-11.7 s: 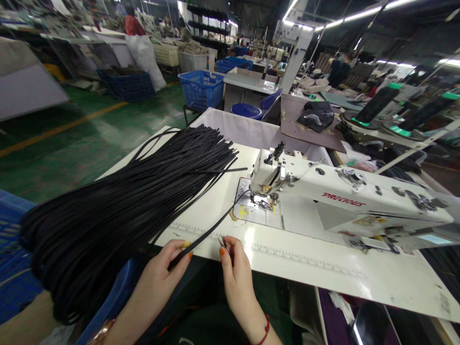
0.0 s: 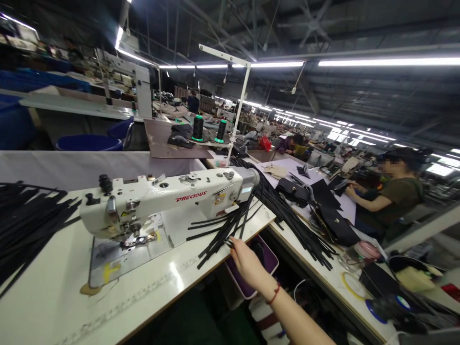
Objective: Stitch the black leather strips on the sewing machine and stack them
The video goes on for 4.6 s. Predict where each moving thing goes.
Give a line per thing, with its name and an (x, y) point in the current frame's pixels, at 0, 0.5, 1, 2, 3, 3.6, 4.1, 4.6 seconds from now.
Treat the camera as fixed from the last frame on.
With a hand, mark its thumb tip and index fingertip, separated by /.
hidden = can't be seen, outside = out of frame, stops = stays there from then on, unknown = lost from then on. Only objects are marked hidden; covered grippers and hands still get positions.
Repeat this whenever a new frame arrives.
metal thread snips: (229, 243) (209, 287) outside (126, 251) (128, 255) (124, 266) (127, 268) (119, 267)
black leather strip: (242, 228) (230, 243) outside (122, 290) (126, 289) (121, 281) (118, 270) (109, 258)
right hand: (233, 252)/(227, 241) (213, 283)/(203, 284) outside (118, 253)/(111, 255) (116, 261)/(112, 258) (118, 271)/(110, 277) (118, 274)/(108, 280) (113, 271)/(107, 282)

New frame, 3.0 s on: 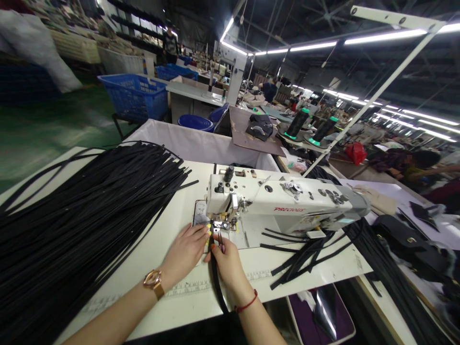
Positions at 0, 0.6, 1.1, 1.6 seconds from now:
metal thread snips: (220, 242) (220, 255) stops
black leather strip: (216, 275) (214, 266) (213, 254) (213, 243)
left hand: (204, 241)/(212, 235) (204, 242)/(213, 234) (202, 226)/(211, 222) unknown
right hand: (213, 244)/(209, 238) (216, 258)/(209, 259) (215, 260)/(207, 260) (217, 261)/(209, 265)

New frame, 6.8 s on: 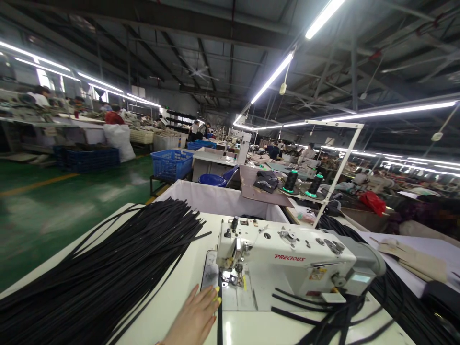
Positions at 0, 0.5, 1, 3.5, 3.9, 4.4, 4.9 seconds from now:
black leather strip: hidden hidden hidden (220, 329) (219, 301) (220, 279) hidden
left hand: (211, 314)/(223, 300) (212, 315)/(224, 301) (213, 318)/(222, 303) (213, 318)/(222, 303) (213, 316)/(221, 302) (214, 308)/(222, 296) (216, 302)/(223, 292)

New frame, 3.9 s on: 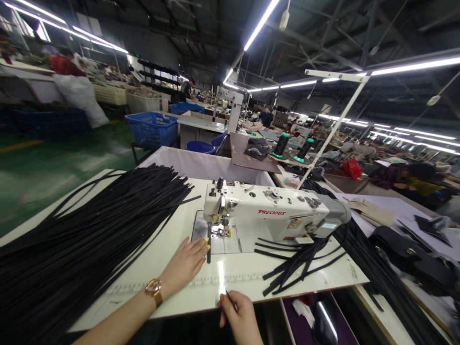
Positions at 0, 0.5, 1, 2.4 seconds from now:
black leather strip: (208, 247) (209, 231) hidden (207, 227)
left hand: (203, 258)/(210, 248) (204, 253)/(211, 244) (205, 248)/(212, 241) (207, 228)/(201, 230)

